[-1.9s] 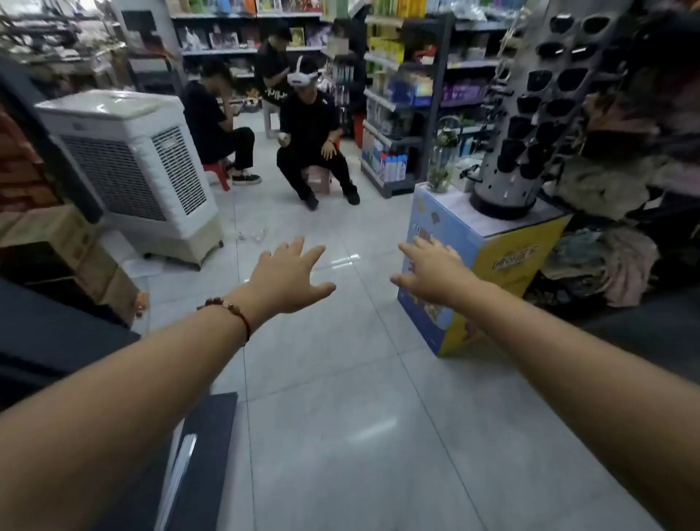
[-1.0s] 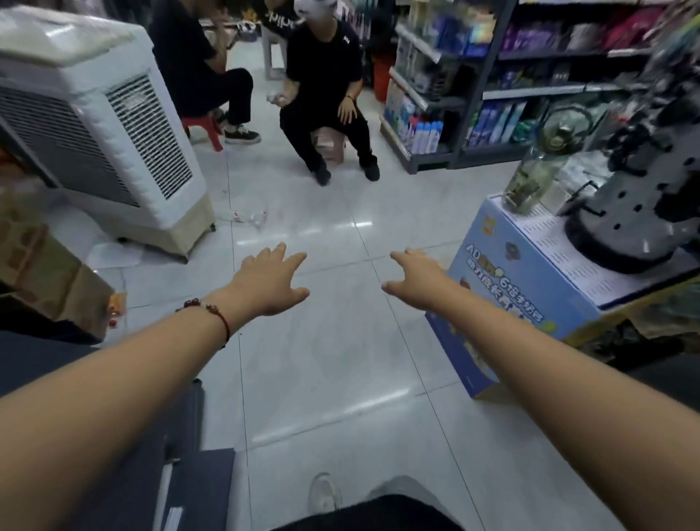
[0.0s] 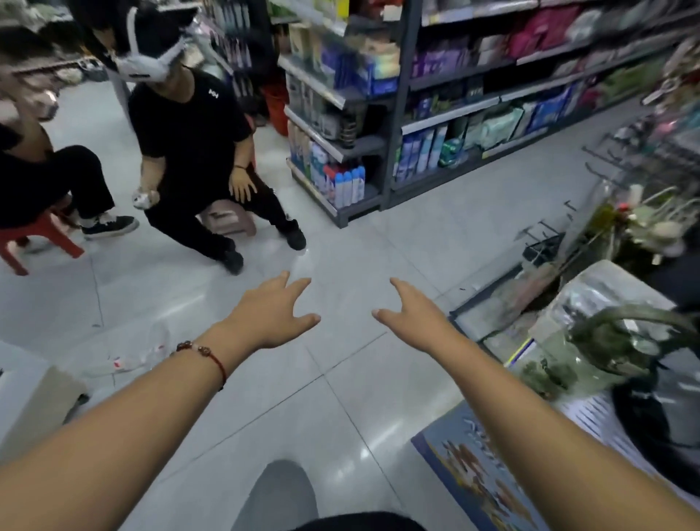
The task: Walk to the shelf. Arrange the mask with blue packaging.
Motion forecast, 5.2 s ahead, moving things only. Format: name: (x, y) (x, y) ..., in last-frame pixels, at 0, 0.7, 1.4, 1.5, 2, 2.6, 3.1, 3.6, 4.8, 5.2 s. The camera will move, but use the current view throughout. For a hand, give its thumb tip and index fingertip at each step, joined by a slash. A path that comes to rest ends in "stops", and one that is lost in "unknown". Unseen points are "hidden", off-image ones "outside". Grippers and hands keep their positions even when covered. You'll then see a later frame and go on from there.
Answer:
left hand: (318, 314)/(307, 273) (350, 145)/(351, 130) (467, 94)/(470, 84) (483, 86)/(486, 76) (548, 59)/(555, 50) outside outside outside outside outside
right hand: (374, 308)/(393, 275) (390, 149)/(412, 141) (493, 102)/(511, 99) (509, 94)/(527, 91) (568, 59)/(589, 55) outside outside outside outside outside

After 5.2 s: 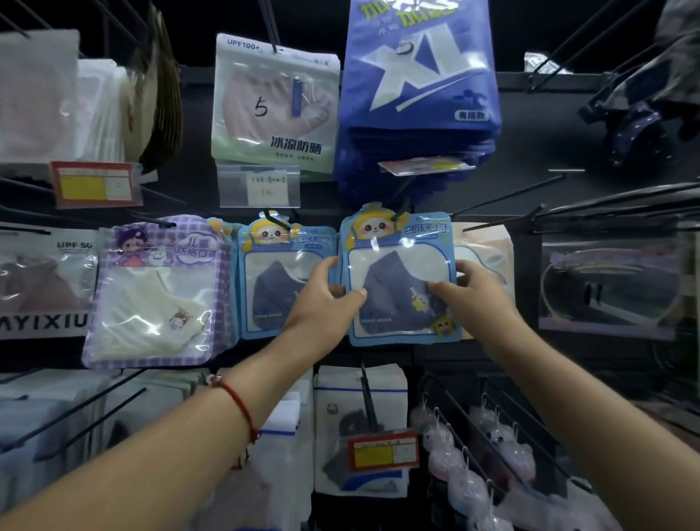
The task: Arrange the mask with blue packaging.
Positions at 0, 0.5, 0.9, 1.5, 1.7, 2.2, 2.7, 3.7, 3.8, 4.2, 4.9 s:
blue mask packs with navy mask in front: (399, 279) (409, 283) (424, 265) (435, 275) (418, 282) (382, 342) (305, 358) (310, 317) (315, 310) (319, 313) (307, 304)
clear price tag holder with white label: (259, 187) (259, 187) (259, 187) (259, 187) (259, 187) (259, 187) (259, 187) (259, 161) (264, 160) (265, 167) (263, 149)
left hand: (362, 285)/(340, 253) (361, 277)/(364, 288) (370, 243)/(367, 236) (402, 247)/(407, 265) (402, 218)/(400, 222) (341, 286)/(337, 282) (241, 287)/(247, 286) (209, 226)/(227, 215) (217, 220)/(237, 207) (244, 216)/(263, 202) (242, 270)/(251, 234)
right hand: (426, 279)/(433, 267) (439, 281)/(439, 278) (467, 260)/(458, 253) (473, 269)/(454, 252) (457, 284)/(440, 272) (418, 330)/(409, 303) (300, 298)/(296, 255) (292, 247)/(308, 251) (303, 248)/(312, 250) (306, 249)/(313, 251) (298, 245)/(309, 249)

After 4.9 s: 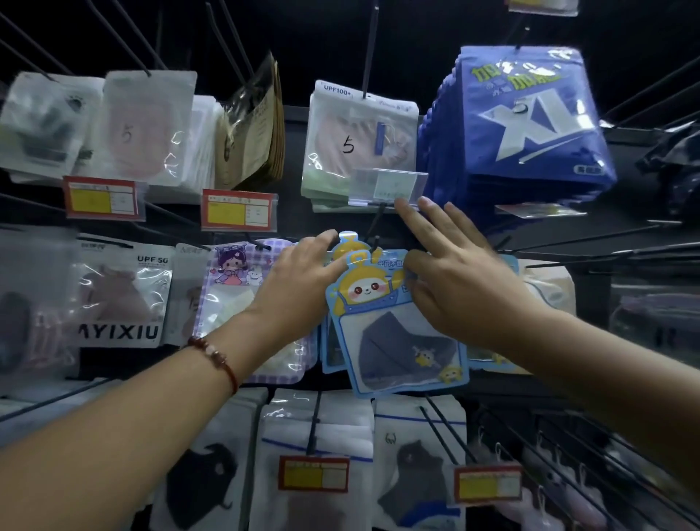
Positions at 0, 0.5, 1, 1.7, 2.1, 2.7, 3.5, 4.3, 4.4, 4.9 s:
blue mask packs with navy mask in front: (396, 331) (371, 343) (364, 325) (363, 295) (366, 306) (372, 320) (516, 330) stops
blue mask packs with olive mask in front: hidden hidden hidden hidden hidden (469, 310) (478, 309) (519, 306) (529, 306) (558, 331)
clear price tag holder with white label: (387, 187) (388, 188) (387, 188) (388, 187) (388, 209) (384, 221) stops
left hand: (336, 295)/(345, 261) (350, 278)/(356, 236) (355, 284)/(375, 248) (351, 248)/(365, 227) (349, 266)/(362, 243) (403, 370)/(399, 323) (452, 382)/(450, 325) (483, 305)/(481, 294) (485, 305)/(491, 295) (524, 284)/(512, 278)
right hand: (414, 276)/(418, 280) (404, 278)/(412, 280) (403, 278)/(404, 268) (406, 282)/(398, 229) (406, 297)/(395, 245) (450, 375)/(449, 308) (506, 335)/(515, 335) (560, 311)/(552, 309) (572, 307)/(557, 304) (608, 337)/(596, 342)

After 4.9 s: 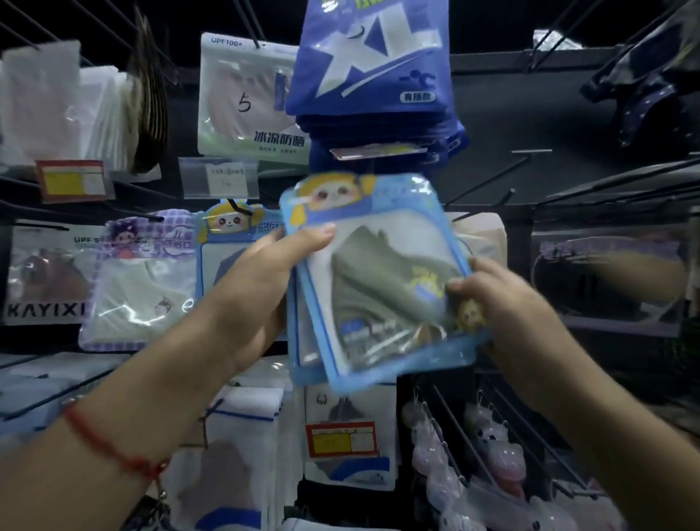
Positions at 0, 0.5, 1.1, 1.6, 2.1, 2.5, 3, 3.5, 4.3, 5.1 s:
blue mask packs with olive mask in front: (383, 282) (333, 343) (280, 332) (239, 319) (254, 300) (262, 300) (262, 306) (246, 310) (230, 296) (237, 279)
clear price tag holder with white label: (219, 178) (219, 178) (219, 178) (219, 178) (217, 158) (221, 165) (215, 168) (222, 171) (213, 171) (216, 178)
left hand: (332, 233)/(347, 229) (296, 270)/(302, 258) (209, 261)/(219, 248) (171, 249)/(183, 236) (180, 216)/(200, 198) (193, 201)/(211, 182) (206, 215)/(225, 197) (180, 234)/(199, 209) (187, 247)/(200, 215) (209, 212)/(221, 187)
right hand: (442, 287)/(434, 292) (364, 277)/(376, 210) (282, 264)/(280, 231) (252, 267)/(252, 252) (259, 242)/(267, 239) (270, 251)/(273, 247) (256, 251)/(263, 247) (253, 252)/(265, 245) (232, 250)/(247, 224) (232, 266)/(241, 205)

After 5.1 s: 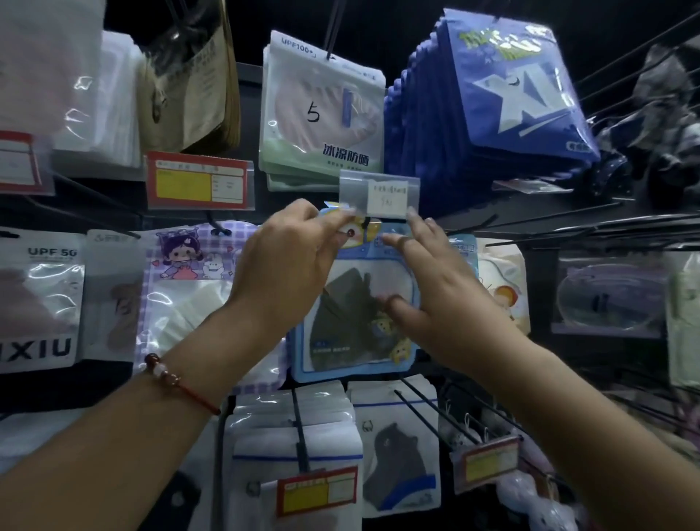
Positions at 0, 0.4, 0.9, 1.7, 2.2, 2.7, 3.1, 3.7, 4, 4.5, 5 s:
blue mask packs with light gray mask in front: hidden (449, 291) (449, 291) (449, 291) (457, 287) (516, 290) (563, 285) (547, 287) (550, 283) (535, 325) (481, 361)
left hand: (340, 230)/(349, 204) (346, 364)/(333, 317) (403, 453)/(367, 373) (468, 367)/(434, 325) (470, 373)/(438, 339) (512, 331)/(469, 311) (496, 316)/(466, 286) (488, 313)/(510, 317) (491, 300)/(504, 291) (492, 277)/(499, 274) (430, 327)/(442, 317)
right hand: (379, 290)/(382, 225) (383, 392)/(390, 335) (432, 468)/(436, 392) (484, 322)/(492, 294) (475, 323)/(472, 322) (547, 302)/(549, 296) (595, 296)/(607, 296) (568, 317)/(562, 313) (565, 320)/(567, 320) (554, 342)/(560, 335) (471, 271)/(469, 223)

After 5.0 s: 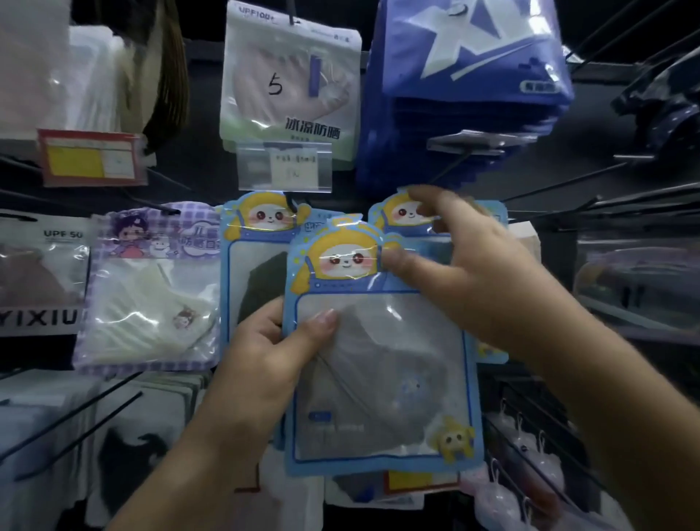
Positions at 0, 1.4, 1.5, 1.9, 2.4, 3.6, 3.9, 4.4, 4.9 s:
blue mask packs with light gray mask in front: (381, 356) (313, 311) (319, 307) (320, 314) (317, 305) (285, 278) (283, 287) (293, 285) (297, 284)
clear price tag holder with white label: (284, 168) (297, 147) (297, 138) (290, 124) (299, 125) (291, 124) (289, 124) (287, 167) (287, 167)
left hand: (330, 314)/(348, 303) (241, 225)/(249, 197) (242, 215)/(252, 188) (260, 191)/(273, 175) (231, 230)/(253, 199) (258, 201)/(281, 178) (259, 216)/(280, 196) (288, 300)/(292, 255) (404, 338)/(397, 294)
right hand: (384, 251)/(399, 194) (337, 248)/(341, 250) (338, 248)/(343, 248) (333, 245)/(339, 246) (334, 244)/(331, 241) (334, 248)/(315, 174) (320, 246)/(305, 177) (345, 308)/(339, 227) (480, 323)/(491, 295)

